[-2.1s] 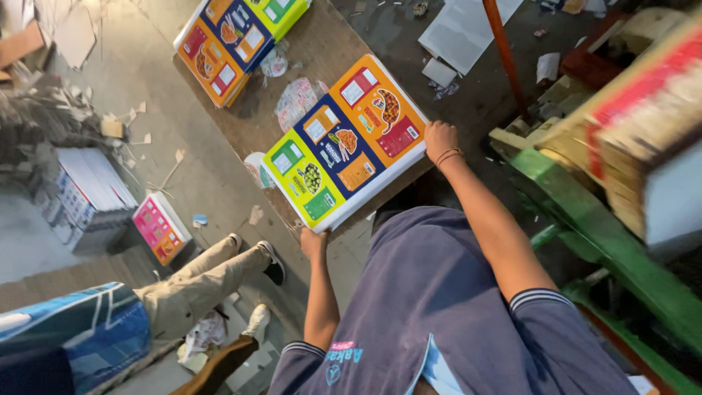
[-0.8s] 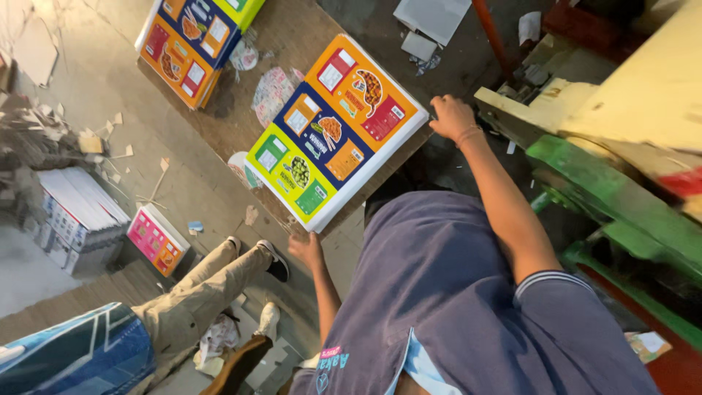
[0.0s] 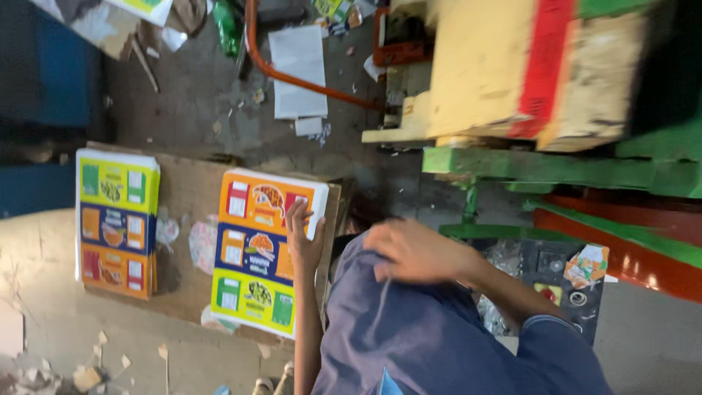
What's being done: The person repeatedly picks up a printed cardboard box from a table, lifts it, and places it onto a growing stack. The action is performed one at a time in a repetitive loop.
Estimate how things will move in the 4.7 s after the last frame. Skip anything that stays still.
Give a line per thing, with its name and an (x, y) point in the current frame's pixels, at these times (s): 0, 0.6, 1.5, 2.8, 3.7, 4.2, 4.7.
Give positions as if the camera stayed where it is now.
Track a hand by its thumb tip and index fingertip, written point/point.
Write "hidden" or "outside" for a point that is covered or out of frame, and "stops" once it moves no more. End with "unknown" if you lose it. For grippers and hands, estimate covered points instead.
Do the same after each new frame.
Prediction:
printed cardboard sheet: hidden (370, 62) (253, 251) (254, 252) hidden hidden hidden
left hand: (323, 218)/(306, 203) (344, 169)/(338, 158) (241, 315)/(219, 332) (294, 145)/(301, 140) (218, 307)/(206, 314) (228, 301)/(209, 321) (275, 267)/(253, 276)
right hand: (385, 278)/(371, 247) (369, 122)/(383, 98) (301, 190)/(307, 183) unknown

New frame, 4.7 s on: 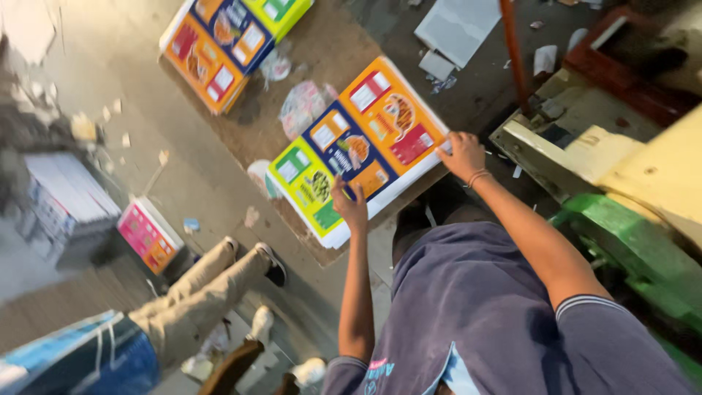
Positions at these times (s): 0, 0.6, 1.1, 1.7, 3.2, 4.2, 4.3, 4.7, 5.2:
printed cardboard sheet: (353, 150) (367, 159) (367, 159) hidden hidden hidden hidden hidden hidden
printed cardboard sheet: hidden outside (456, 101) (352, 145) (377, 153) hidden hidden hidden hidden
printed cardboard sheet: hidden hidden outside hidden outside (352, 148) stops
left hand: (355, 179)/(332, 172) (455, 174)/(455, 163) (367, 157)/(358, 153) (288, 195)/(274, 195) (469, 105)/(476, 97) (296, 200)/(270, 199) (296, 197)/(270, 198) (317, 184)/(289, 178) (334, 165)/(298, 155)
right hand: (434, 147)/(448, 128) outside (534, 162)/(522, 164) (433, 122)/(440, 116) (680, 68)/(681, 80) (427, 131)/(441, 112) (427, 129)/(441, 110) (426, 136)/(446, 114) (627, 197)/(655, 185)

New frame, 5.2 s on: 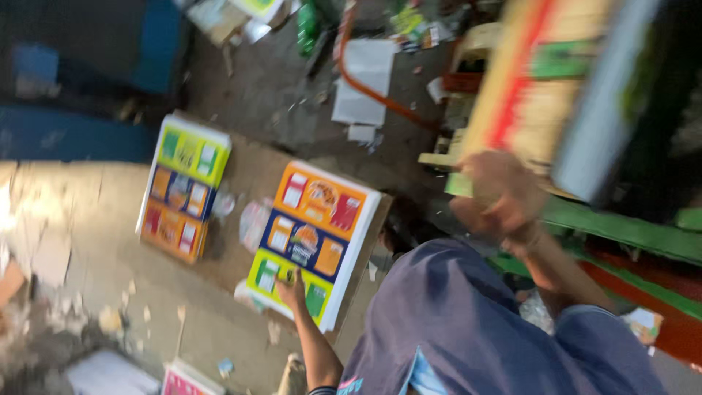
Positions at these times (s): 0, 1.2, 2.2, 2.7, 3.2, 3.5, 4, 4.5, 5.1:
printed cardboard sheet: hidden hidden hidden (583, 77) (351, 195) (310, 233) (301, 237) (300, 243) (300, 243)
printed cardboard sheet: hidden hidden hidden hidden (544, 23) hidden hidden hidden (551, 58)
left hand: (300, 260)/(268, 266) (278, 293)/(260, 296) (334, 317)/(298, 310) (409, 198)/(385, 175) (309, 263)/(303, 260) (305, 301)/(300, 303) (303, 299)/(294, 305) (333, 240)/(316, 241) (412, 187)/(408, 177)
right hand: (462, 195)/(472, 178) (358, 173)/(358, 185) (348, 215)/(353, 195) (537, 59)/(547, 59) (453, 180)/(461, 190) (372, 177)/(375, 173) (358, 175)/(358, 172) (352, 200)/(347, 182) (532, 72)/(530, 62)

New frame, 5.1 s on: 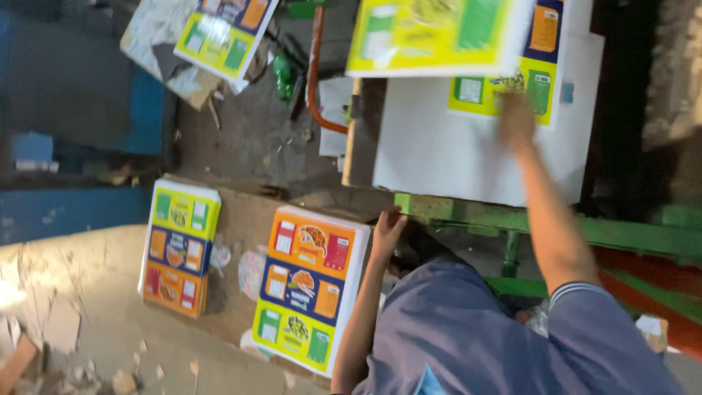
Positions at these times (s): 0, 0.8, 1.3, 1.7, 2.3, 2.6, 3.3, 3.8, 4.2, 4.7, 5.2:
printed cardboard sheet: (516, 71) (313, 267) (309, 279) (302, 283) (298, 290) (298, 290) hidden hidden hidden hidden hidden
printed cardboard sheet: hidden hidden hidden hidden (522, 72) (365, 151) (276, 304) (276, 303) (291, 293) stops
left hand: (406, 214)/(400, 203) (314, 340)/(301, 348) (314, 341)/(295, 357) (306, 340)/(286, 363) (355, 249)/(349, 241) (370, 232)/(361, 220) (289, 348)/(279, 349) (356, 342)/(315, 358) (341, 350)/(327, 358) stops
right hand: (500, 87)/(497, 77) (361, 218)/(364, 210) (357, 224)/(359, 214) (348, 243)/(348, 217) (557, 62)/(590, 34) (421, 182)/(402, 190) (347, 224)/(344, 213) (359, 236)/(349, 206) (366, 234)/(357, 219) (358, 228)/(353, 221) (356, 226)/(353, 218)

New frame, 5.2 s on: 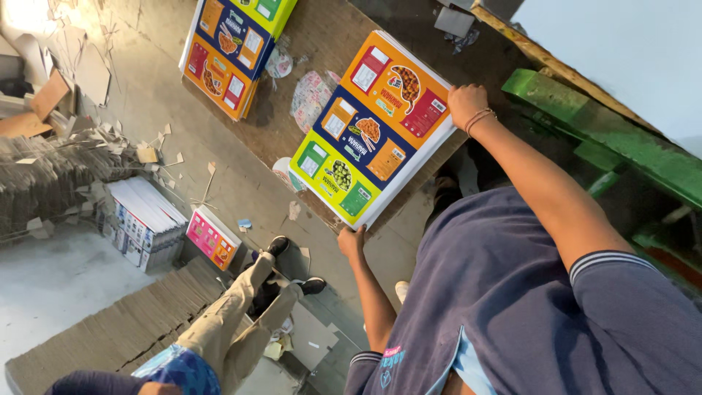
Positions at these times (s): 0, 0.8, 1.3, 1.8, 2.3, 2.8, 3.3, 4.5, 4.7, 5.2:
printed cardboard sheet: hidden hidden hidden hidden (463, 23) (369, 126) (364, 134) stops
left hand: (366, 220)/(353, 222) (372, 222)/(343, 227) (432, 133)/(420, 118) (528, 148)/(527, 136) (405, 121)/(398, 111) (330, 174)/(309, 176) (328, 178)/(306, 186) (333, 185)/(325, 205) (330, 187)/(320, 208) (422, 180)/(408, 158)
right hand: (453, 98)/(454, 87) (473, 142)/(484, 114) (508, 180)/(517, 156) unknown

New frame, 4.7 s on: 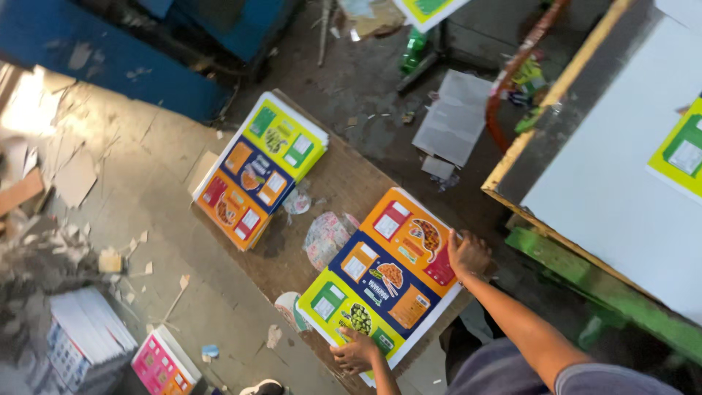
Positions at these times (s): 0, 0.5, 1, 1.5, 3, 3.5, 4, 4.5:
printed cardboard sheet: (682, 151) hidden hidden hidden (389, 270) (384, 275) (364, 271) (364, 271)
left hand: (337, 325)/(322, 349) (436, 323)/(421, 299) (425, 311)/(418, 291) (414, 320)/(416, 293) (340, 328)/(322, 329) (345, 337)/(313, 350) (399, 341)/(391, 315) (426, 289)/(411, 277)
right hand: (450, 224)/(463, 229) (466, 233)/(486, 212) (542, 287)/(549, 283) (609, 373)/(621, 332) (472, 240)/(474, 232) (471, 246)/(471, 243) (530, 269)/(522, 250) outside

